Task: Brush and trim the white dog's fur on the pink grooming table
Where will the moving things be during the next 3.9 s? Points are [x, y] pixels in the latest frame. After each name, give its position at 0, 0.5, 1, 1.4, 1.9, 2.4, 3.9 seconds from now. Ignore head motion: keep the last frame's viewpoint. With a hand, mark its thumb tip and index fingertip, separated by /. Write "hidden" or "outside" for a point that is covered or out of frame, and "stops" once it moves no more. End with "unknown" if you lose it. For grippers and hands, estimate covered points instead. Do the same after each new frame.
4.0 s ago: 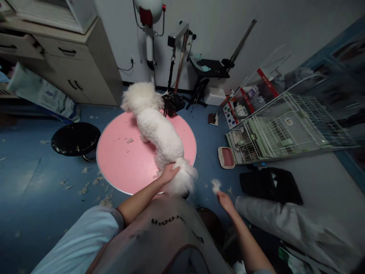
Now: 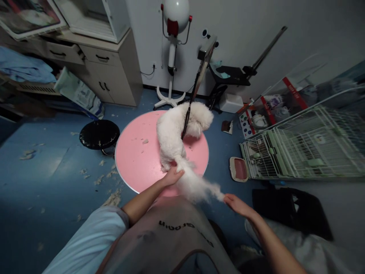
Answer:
small dark grooming comb: [220, 197] [205, 187] [188, 176] [188, 178] [189, 183] [211, 204] hidden
clump of white fur: [216, 192] hidden hidden hidden hidden [208, 197] hidden
right hand: [224, 196]/[229, 203] [190, 171]/[194, 176] [188, 172]/[191, 177] [188, 173]/[191, 179] [188, 179]/[191, 184] [210, 200]/[216, 208] [193, 177]/[195, 183]

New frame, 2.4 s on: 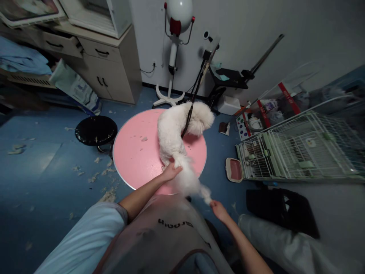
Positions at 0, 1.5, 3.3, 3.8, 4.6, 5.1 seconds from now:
small dark grooming comb: [208, 201] hidden hidden [211, 209] [200, 203] hidden
clump of white fur: [206, 195] hidden hidden [208, 202] [198, 197] hidden
fluffy white dog: [173, 130] [177, 133] stops
right hand: [207, 198]/[213, 205] [193, 174]/[194, 181] [194, 182]/[195, 188] [210, 205]/[211, 213] [201, 201]/[203, 208] [198, 180]/[199, 186]

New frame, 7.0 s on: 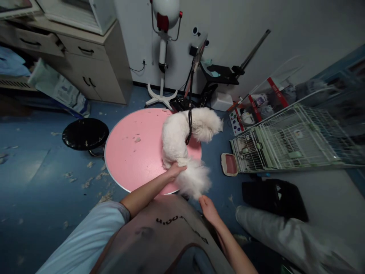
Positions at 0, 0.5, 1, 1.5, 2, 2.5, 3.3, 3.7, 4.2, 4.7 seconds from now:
small dark grooming comb: [198, 196] [201, 205] [207, 217] [213, 209] [189, 187] [189, 195] [201, 195] [195, 200] [201, 219] [212, 254]
clump of white fur: hidden hidden hidden [219, 197] hidden hidden [209, 191] [193, 195] [199, 223] [212, 259]
fluffy white dog: [178, 132] [178, 133] [177, 132] [175, 132] [174, 131] [174, 131] [171, 130] [176, 125] stops
right hand: [198, 196]/[201, 204] [202, 207]/[201, 213] [209, 219]/[208, 225] [214, 211]/[209, 218] [189, 185]/[186, 193] [191, 197]/[190, 204] [200, 203]/[196, 204] [190, 208]/[190, 209] [199, 237]/[204, 224] [218, 272]/[212, 265]

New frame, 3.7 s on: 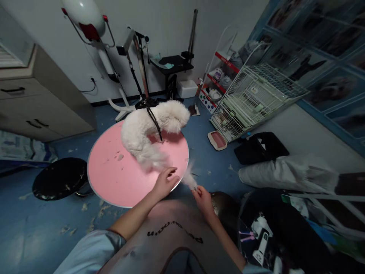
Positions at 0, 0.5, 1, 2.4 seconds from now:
small dark grooming comb: [193, 181] [204, 193] [223, 215] [224, 230]
clump of white fur: [189, 178] [204, 197] [224, 218] [238, 214]
left hand: [176, 176]/[176, 170] [202, 198]/[201, 197] [223, 219]/[219, 219] [216, 225]/[212, 223]
right hand: [191, 189]/[192, 190] [208, 208]/[209, 196] [233, 225]/[227, 223] [238, 224]/[237, 209]

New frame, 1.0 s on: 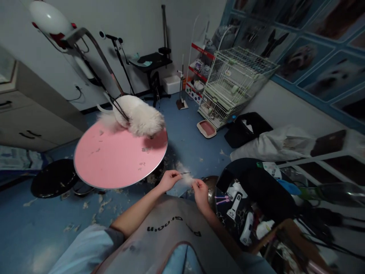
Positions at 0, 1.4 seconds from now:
small dark grooming comb: [185, 174] [186, 186]
clump of white fur: [187, 177] [202, 175]
left hand: [183, 176]/[182, 178] [177, 182]/[177, 183]
right hand: [193, 181]/[190, 181] [200, 182]/[204, 172]

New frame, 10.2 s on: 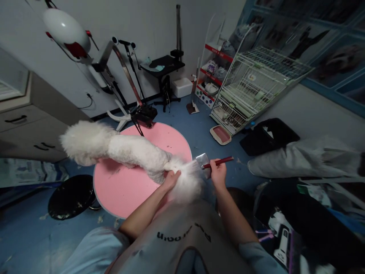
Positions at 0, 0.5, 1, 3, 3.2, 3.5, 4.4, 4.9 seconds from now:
red-handled slicker brush: [210, 163] [198, 170] [220, 157] [207, 153] [217, 152] [208, 153] [187, 160] [193, 162]
fluffy white dog: [131, 151] [131, 151] [133, 150] [123, 150] [123, 150] [123, 150] [120, 152] [119, 152]
left hand: [182, 170]/[183, 171] [181, 171]/[180, 164] [179, 169]/[178, 168] [170, 170]/[169, 166] unknown
right hand: [208, 162]/[209, 163] [212, 157]/[215, 159] [213, 155]/[215, 156] [210, 146]/[212, 148] [210, 151]/[212, 153] [199, 153]/[202, 154] [190, 159]/[193, 158] [191, 159]/[194, 158]

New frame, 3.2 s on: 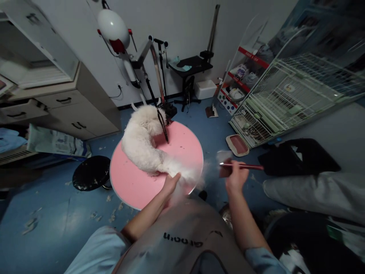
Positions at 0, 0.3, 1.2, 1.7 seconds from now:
red-handled slicker brush: [233, 165] [223, 164] [199, 166] [205, 170]
right hand: [227, 162]/[227, 165] [214, 162]/[216, 163] [203, 166]/[206, 166] [204, 166]/[207, 166]

